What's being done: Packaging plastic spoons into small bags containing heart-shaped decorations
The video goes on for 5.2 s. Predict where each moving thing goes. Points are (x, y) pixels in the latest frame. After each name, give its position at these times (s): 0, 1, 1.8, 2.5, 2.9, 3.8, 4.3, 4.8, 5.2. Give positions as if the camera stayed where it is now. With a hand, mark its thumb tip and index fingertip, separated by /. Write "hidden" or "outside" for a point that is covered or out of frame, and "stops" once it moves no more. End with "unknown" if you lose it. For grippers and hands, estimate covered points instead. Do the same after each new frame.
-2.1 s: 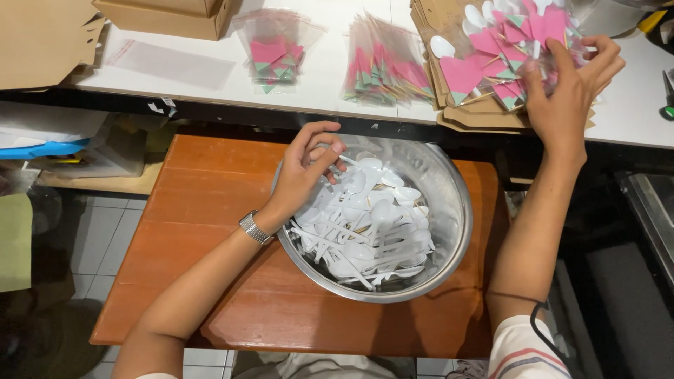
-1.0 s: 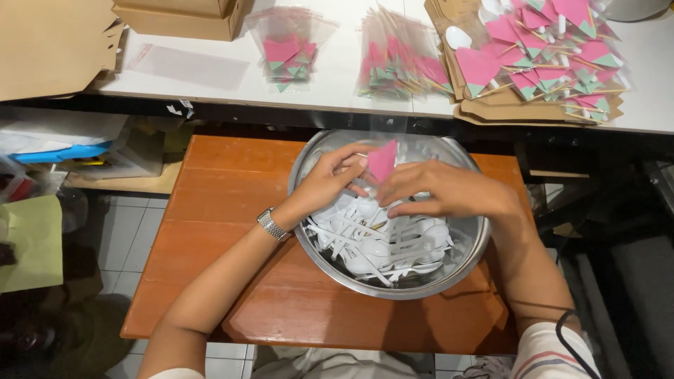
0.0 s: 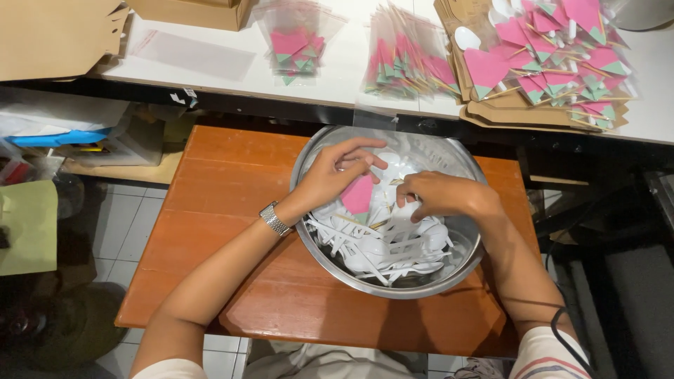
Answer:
clear bag with pink heart decoration: (360, 185) (357, 167) (354, 168) (357, 198) (347, 189) (357, 191) (363, 186) (355, 185) (351, 182)
white plastic spoon: hidden (419, 222) (459, 157) (414, 174) (423, 146) (405, 172) (392, 167) (371, 174) (361, 176)
left hand: (368, 160)/(384, 141) (376, 152)/(376, 143) (368, 148)/(371, 141) (386, 187)/(388, 183) (373, 167)/(378, 170) (377, 171)/(384, 171) (376, 174)/(388, 171) (367, 157)/(378, 154) (362, 148)/(374, 146)
right hand: (416, 223)/(408, 207) (423, 244)/(406, 234) (456, 108)/(439, 103) (403, 181)/(415, 167) (435, 140)/(446, 125) (430, 166)/(420, 157) (410, 129)/(415, 122) (392, 141)/(392, 135) (372, 170)/(366, 142)

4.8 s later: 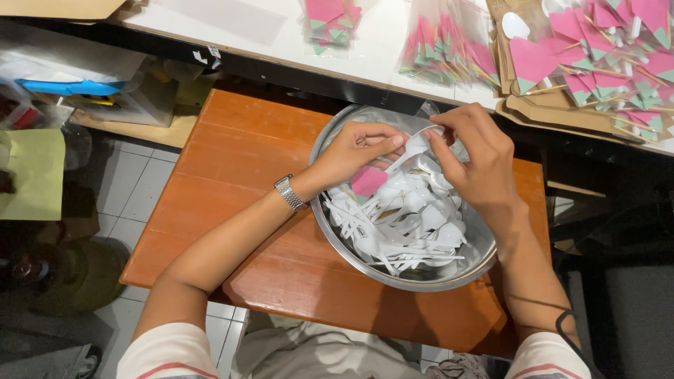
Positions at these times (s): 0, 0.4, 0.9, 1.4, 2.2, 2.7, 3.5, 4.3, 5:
clear bag with pink heart decoration: (383, 168) (379, 165) (405, 159) (421, 155) (407, 136) (422, 137) (421, 137) (585, 19) (651, 12)
white plastic spoon: (403, 159) (393, 160) (418, 151) (433, 142) (420, 117) (427, 118) (440, 123) hidden hidden
left hand: (399, 141)/(409, 139) (394, 130)/(407, 130) (387, 125)/(409, 138) (405, 145)/(420, 166) (401, 151)/(401, 149) (403, 145)/(416, 160) (402, 147)/(407, 132) (405, 143)/(400, 124) (405, 145)/(405, 132)
right hand: (430, 127)/(432, 120) (406, 154)/(404, 124) (468, 107)/(484, 106) (484, 92)/(497, 81) (450, 114)/(446, 84) (460, 125)/(468, 72) (419, 142)/(483, 62) (566, 51)/(572, 31) (582, 44)/(585, 40)

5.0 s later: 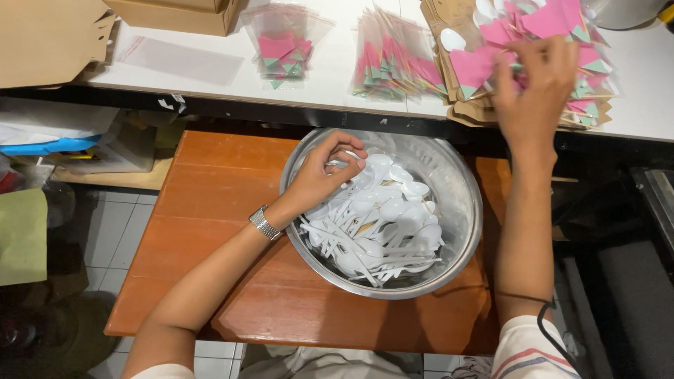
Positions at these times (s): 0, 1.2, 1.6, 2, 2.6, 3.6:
clear bag with pink heart decoration: hidden (354, 172) (349, 181) (348, 177) (343, 181) (351, 185)
white plastic spoon: hidden hidden hidden (393, 180) (441, 114) (367, 168)
left hand: (363, 164)/(362, 151) (345, 167)/(359, 131) (350, 157)/(363, 136) (363, 158)/(367, 151) (360, 163)/(358, 153) (360, 165)/(364, 160)
right hand: (506, 53)/(508, 50) (399, 217)/(393, 200) (410, 226)/(405, 220) (392, 188)/(385, 181) (489, 102)/(490, 87) (390, 140)/(390, 135)

